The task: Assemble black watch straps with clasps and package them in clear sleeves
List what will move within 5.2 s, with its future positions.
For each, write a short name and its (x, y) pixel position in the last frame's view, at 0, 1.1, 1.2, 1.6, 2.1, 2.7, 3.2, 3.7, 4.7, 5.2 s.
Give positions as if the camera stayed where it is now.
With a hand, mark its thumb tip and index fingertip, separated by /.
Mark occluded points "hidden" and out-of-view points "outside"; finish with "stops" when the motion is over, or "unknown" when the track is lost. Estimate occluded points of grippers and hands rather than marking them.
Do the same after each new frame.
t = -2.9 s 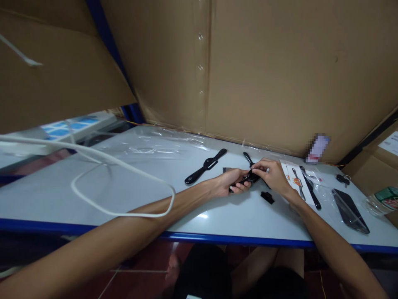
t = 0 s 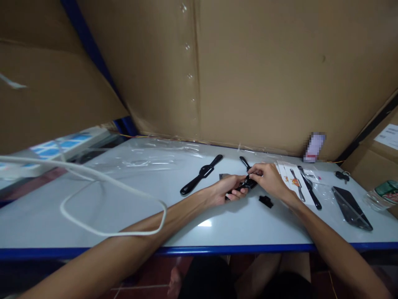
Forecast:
black two-handled spokeshave: (246, 183) (249, 181) (247, 182) (248, 182) (248, 183) (247, 182) (248, 182) (249, 183) (254, 178) (252, 178)
left hand: (247, 178)/(246, 183) (247, 177)/(244, 184) (248, 177)/(246, 183) (247, 177)/(246, 183) (247, 178)/(244, 183) (247, 178)/(245, 182) (248, 178)/(245, 184) (248, 178)/(245, 185) (250, 174)/(255, 183) (248, 174)/(248, 184)
right hand: (251, 175)/(248, 175) (253, 170)/(254, 175) (251, 174)/(251, 174) (250, 172)/(252, 178) (250, 170)/(253, 179) (248, 171)/(252, 181) (250, 169)/(255, 180) (250, 169)/(255, 180) (264, 156)/(260, 161) (256, 165)/(254, 172)

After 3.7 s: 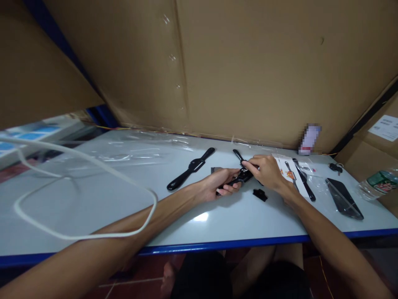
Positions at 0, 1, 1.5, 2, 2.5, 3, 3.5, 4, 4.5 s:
black two-handled spokeshave: (242, 176) (247, 172) (245, 171) (245, 172) (248, 168) (242, 161) stops
left hand: (241, 171)/(238, 178) (243, 167)/(248, 177) (241, 168)/(241, 178) (241, 167)/(240, 177) (247, 171)/(239, 176) (244, 163)/(235, 170) (246, 166)/(237, 171) stops
right hand: (243, 162)/(248, 174) (258, 147)/(254, 154) (250, 158)/(248, 165) (251, 157)/(249, 162) (266, 147)/(260, 149) (254, 158)/(253, 156) (249, 161)/(249, 163) stops

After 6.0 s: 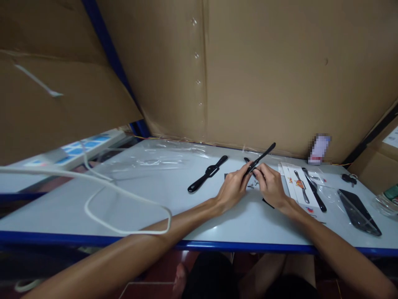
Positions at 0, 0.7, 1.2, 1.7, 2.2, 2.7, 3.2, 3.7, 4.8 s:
black two-handled spokeshave: (251, 168) (254, 167) (263, 170) (294, 179) (298, 182) (297, 179) stops
black spokeshave body: (211, 171) (211, 171) (211, 171) (212, 168) (210, 172) (220, 172) (223, 167) (227, 168) (223, 164)
black two-handled spokeshave: (248, 161) (248, 161) (248, 161) (248, 161) (248, 161) (260, 175) (271, 179) (284, 175) (280, 173)
left hand: (250, 174)/(254, 163) (253, 172)/(253, 174) (257, 171)/(258, 172) (220, 156)/(222, 150) (220, 169)/(212, 168) (224, 169)/(220, 169) (225, 164)/(223, 167) (232, 161)/(235, 163) (224, 157)/(228, 157)
right hand: (255, 170)/(256, 178) (255, 165)/(257, 175) (264, 155)/(261, 166) (292, 173)/(294, 179) (292, 163)/(294, 165) (255, 178)/(260, 172) (266, 173)/(267, 175) (284, 169)/(284, 172) (260, 172)/(258, 175)

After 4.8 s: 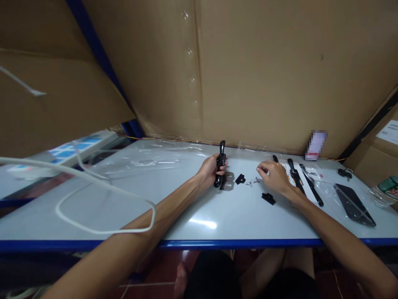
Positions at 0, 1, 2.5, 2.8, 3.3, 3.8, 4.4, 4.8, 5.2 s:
black spokeshave body: (221, 162) (217, 159) (218, 161) (217, 160) (220, 160) (238, 166) (244, 166) (246, 168) (250, 168)
flat gray metal blade: (228, 186) (227, 185) (236, 203) (232, 206) (224, 231) (261, 164) (256, 166) (249, 169) (249, 167)
left hand: (222, 155)/(226, 155) (218, 153)/(220, 153) (220, 154)/(222, 153) (219, 154)/(222, 154) (221, 157)/(224, 154) (239, 160)/(242, 164) (244, 164)/(244, 170) (247, 165)/(247, 172) (254, 168)/(250, 177)
right hand: (259, 169)/(257, 172) (238, 199)/(228, 194) (240, 193)/(235, 191) (226, 237)/(233, 209) (231, 230)/(227, 232) (262, 163)/(267, 164) (254, 167)/(262, 174) (251, 169)/(256, 177) (251, 169)/(252, 177)

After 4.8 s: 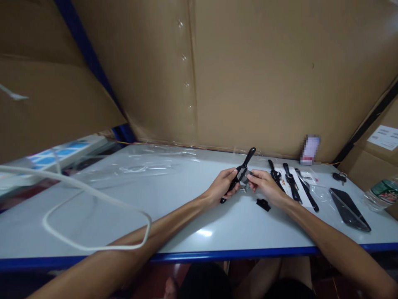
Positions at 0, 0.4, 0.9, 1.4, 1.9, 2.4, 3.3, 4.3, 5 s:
black spokeshave body: (240, 174) (244, 174) (244, 174) (234, 168) (231, 164) (237, 164) (243, 171) (252, 181) (251, 181)
flat gray metal blade: (243, 174) (243, 173) (243, 172) (232, 167) (229, 163) (235, 162) (242, 169) hidden hidden
small black cap plate: (264, 204) (264, 204) (264, 204) (264, 204) (264, 204) (262, 204) hidden (255, 179) (252, 181)
left hand: (241, 170)/(241, 177) (248, 173)/(244, 183) (249, 174)/(245, 181) (236, 170)/(233, 172) (235, 167)/(229, 170) (243, 166)/(237, 168) (248, 173)/(243, 176) (252, 185)/(252, 183) (255, 180)/(252, 181)
right hand: (245, 175)/(251, 183) (245, 175)/(247, 182) (247, 174)/(251, 182) (258, 171)/(256, 173) (251, 187)/(248, 185) (263, 211)/(261, 198) (266, 192)/(259, 190) (256, 173)/(258, 170) (252, 174)/(252, 176)

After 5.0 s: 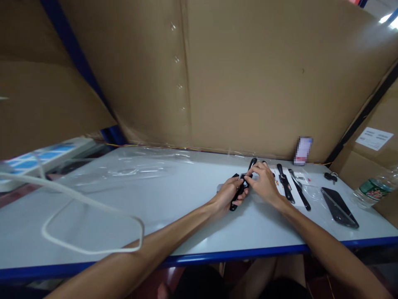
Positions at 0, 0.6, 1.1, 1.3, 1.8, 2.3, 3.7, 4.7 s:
black spokeshave body: (244, 182) (234, 172) (239, 174) (244, 178) (246, 189) stops
small black cap plate: (245, 182) (234, 170) (238, 173) (243, 176) (246, 187) hidden hidden hidden
small silver screw: hidden (250, 184) (250, 176) (250, 172) (245, 183) hidden hidden hidden
left hand: (248, 181)/(246, 182) (238, 170)/(234, 174) (242, 175)/(238, 178) (244, 179)/(243, 181) (249, 188)/(248, 188) (251, 195)/(250, 192) stops
right hand: (246, 176)/(246, 178) (252, 186)/(249, 185) (255, 181)/(253, 183) (249, 172)/(252, 172) (245, 179)/(247, 183) (244, 183)/(247, 189) (247, 182)/(243, 183) (243, 180)/(251, 191)

